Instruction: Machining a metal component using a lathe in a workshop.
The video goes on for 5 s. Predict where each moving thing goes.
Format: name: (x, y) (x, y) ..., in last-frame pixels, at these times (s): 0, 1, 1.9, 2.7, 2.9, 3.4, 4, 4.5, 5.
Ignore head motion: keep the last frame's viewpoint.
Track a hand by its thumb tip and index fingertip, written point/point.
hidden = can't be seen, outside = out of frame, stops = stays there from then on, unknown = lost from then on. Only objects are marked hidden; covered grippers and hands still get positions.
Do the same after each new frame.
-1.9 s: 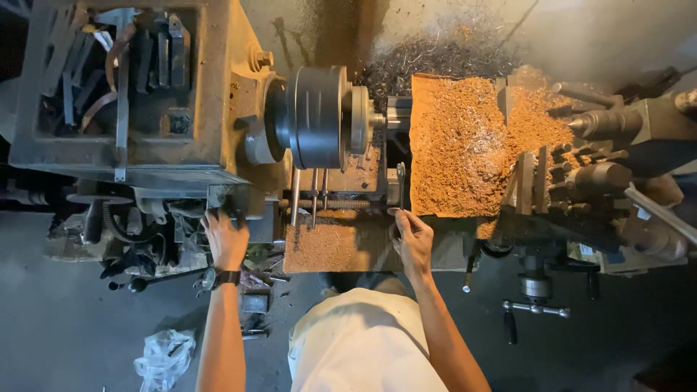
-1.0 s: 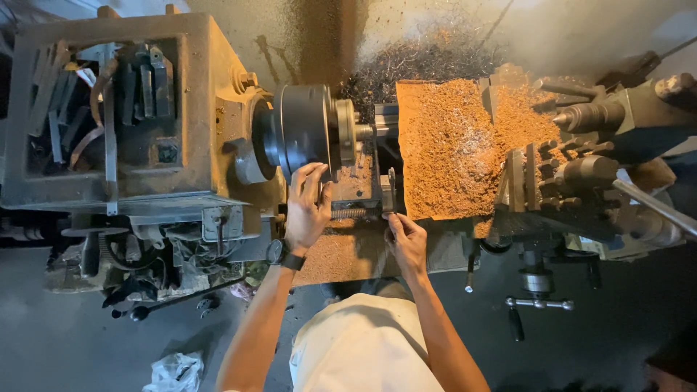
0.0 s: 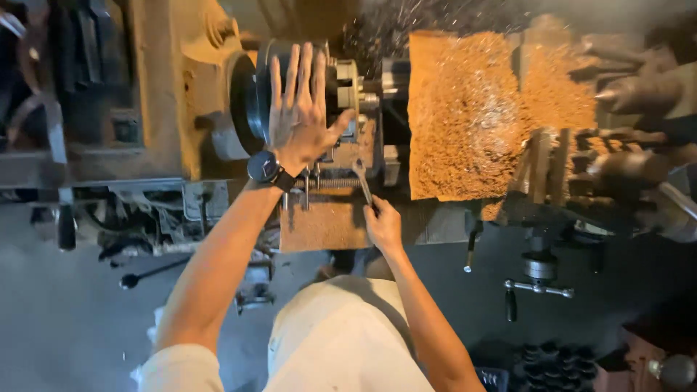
short heavy metal cylinder: hidden hidden hidden (560, 308) (510, 250) (389, 66) (396, 73) (383, 206) (383, 210)
round lathe chuck with slotted workpiece: (298, 100) (257, 104) (294, 115) stops
left hand: (349, 111)/(316, 52) (342, 69)/(344, 44) (484, 274)/(477, 263) (387, 240)/(378, 231) (377, 196)/(356, 180) (353, 150)/(357, 135) (354, 151)/(362, 138) (224, 224)/(203, 226) (225, 213)/(208, 222)
right hand: (365, 206)/(369, 197) (443, 269)/(443, 262) (536, 200)/(537, 191) (542, 316)/(552, 294) (484, 261)/(494, 247) (361, 86)/(371, 64) (359, 96)/(373, 70) (375, 191)/(372, 193) (374, 197)/(374, 197)

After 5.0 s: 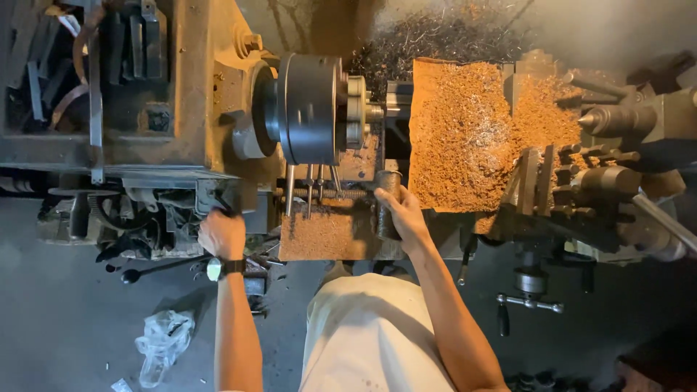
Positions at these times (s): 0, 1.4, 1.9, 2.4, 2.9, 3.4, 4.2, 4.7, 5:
short heavy metal cylinder: (387, 204) (388, 203) (387, 204) (401, 210) (542, 304) hidden hidden hidden hidden
left hand: (236, 205)/(219, 213) (357, 201)/(357, 187) (358, 202)/(357, 190) (381, 205)/(383, 197) (511, 256)/(513, 254) (557, 280)/(555, 273) (362, 222)/(358, 223) (344, 210)/(347, 212) (329, 235)/(332, 240)
right hand: (379, 191)/(379, 192) (376, 196)/(378, 189) (375, 198)/(378, 190) (394, 206)/(395, 202) (536, 304)/(535, 298) (575, 254)/(576, 235) (591, 284)/(595, 287) (414, 287)/(415, 277) (359, 209)/(357, 204)

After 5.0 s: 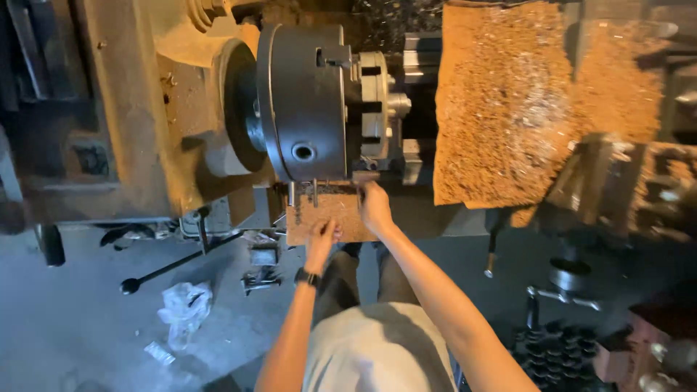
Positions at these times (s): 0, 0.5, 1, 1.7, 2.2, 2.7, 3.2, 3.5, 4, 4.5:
steel open-ended wrench: hidden hidden hidden (419, 148) (402, 154) (405, 116) (405, 124) (409, 136) (418, 189) (433, 199)
small black switch lever: (203, 232) (203, 232) (203, 232) (203, 232) (203, 232) (203, 232) (203, 232) (203, 232) (203, 232) (205, 203)
left hand: (333, 222)/(337, 226) (321, 255)/(326, 256) (332, 253)/(336, 253) (379, 85)/(380, 58) (391, 66)/(373, 63) (400, 68)/(371, 64) (419, 51)/(378, 62) (426, 47)/(386, 45) (346, 213)/(331, 174) (208, 201)/(208, 217)
right hand: (365, 194)/(364, 188) (340, 163)/(342, 160) (351, 167)/(352, 161) (419, 179)/(415, 159) (403, 164)/(411, 136) (404, 116)/(409, 82) (400, 132)/(414, 94) (406, 155)/(399, 147) (410, 215)/(415, 192) (422, 231)/(424, 209)

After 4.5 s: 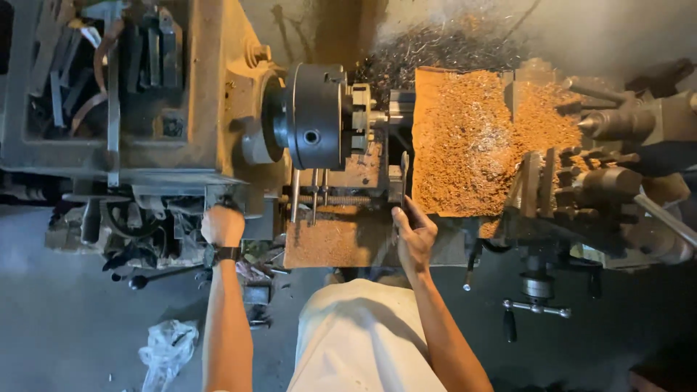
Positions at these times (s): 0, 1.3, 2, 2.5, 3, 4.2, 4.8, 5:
steel open-ended wrench: (404, 185) (399, 187) (393, 157) (386, 147) (386, 140) (386, 141) (392, 143) (406, 158)
left hand: (228, 203)/(225, 217) (344, 212)/(345, 195) (376, 112)/(370, 80) (382, 92)/(359, 91) (380, 76)/(364, 86) (374, 90)/(360, 96) (376, 89)/(365, 93) (379, 83)/(367, 72)
right hand: (396, 209)/(399, 195) (391, 208)/(396, 196) (394, 178)/(393, 164) (385, 165)/(388, 140) (387, 141)/(388, 115) (384, 145)/(384, 121) (388, 155)/(402, 141) (399, 179)/(402, 162)

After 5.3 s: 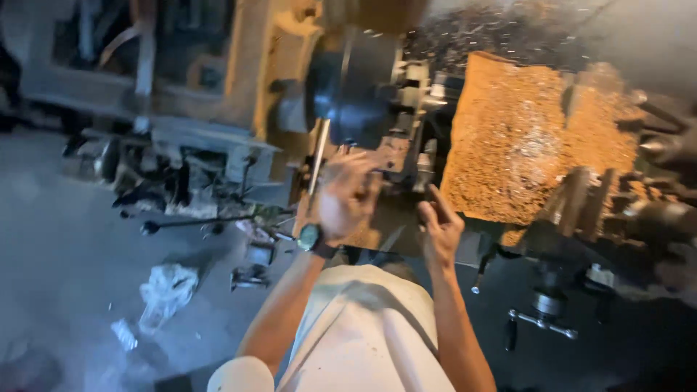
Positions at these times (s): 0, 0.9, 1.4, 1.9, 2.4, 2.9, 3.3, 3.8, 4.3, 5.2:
steel open-ended wrench: (429, 176) (444, 176) (433, 174) (434, 172) (431, 172) (430, 173) (431, 174) (378, 185) hidden hidden
round lathe chuck with slotted workpiece: (363, 89) (363, 89) (363, 89) (363, 89) (363, 89) (363, 89) (363, 89) (370, 63) (356, 84) (370, 87)
left hand: (375, 173)/(372, 157) (253, 169)/(236, 175) (246, 186)/(234, 165) (353, 188)/(355, 174) (397, 189)/(399, 176) (388, 190)/(389, 177) (382, 170)/(381, 151) (398, 116)/(390, 39) (398, 70)/(385, 31) (537, 312)/(540, 297)
right hand: (424, 205)/(429, 188) (432, 202)/(437, 185) (424, 200)/(430, 184) (423, 199)/(429, 183) (422, 199)/(430, 183) (421, 201)/(429, 185) (421, 200)/(430, 185) (375, 197)/(381, 188) (358, 194)/(368, 178) (598, 296)/(606, 284)

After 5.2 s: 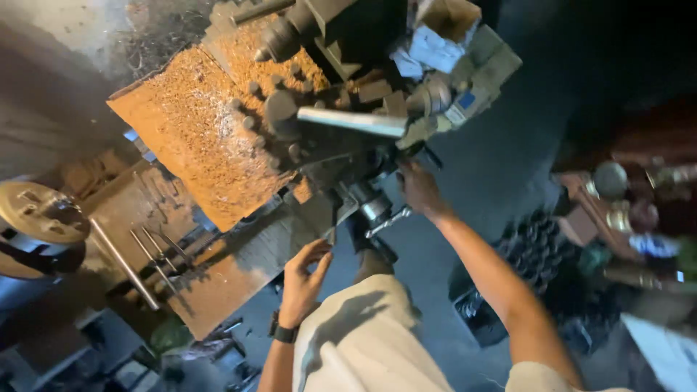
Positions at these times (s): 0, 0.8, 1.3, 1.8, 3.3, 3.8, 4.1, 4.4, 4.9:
short heavy metal cylinder: hidden (434, 136) (328, 217) outside (137, 260) (149, 261) (149, 264) (158, 260) (155, 252)
small black switch lever: outside outside outside outside (27, 379) (18, 390) outside stops
left hand: (331, 257)/(327, 241) (295, 256)/(289, 250) (183, 251)/(173, 244) (140, 225)/(141, 210) (58, 368)/(46, 382) (37, 390)/(18, 386) (54, 349)/(33, 348) (86, 314)/(67, 303) (70, 283)/(50, 275)
right hand: (398, 176)/(394, 161) (433, 137)/(439, 138) (323, 234)/(317, 223) outside (112, 249)/(126, 253) (124, 252)/(139, 253) (123, 256)/(137, 255) (132, 252)/(144, 253) (129, 249)/(135, 238)

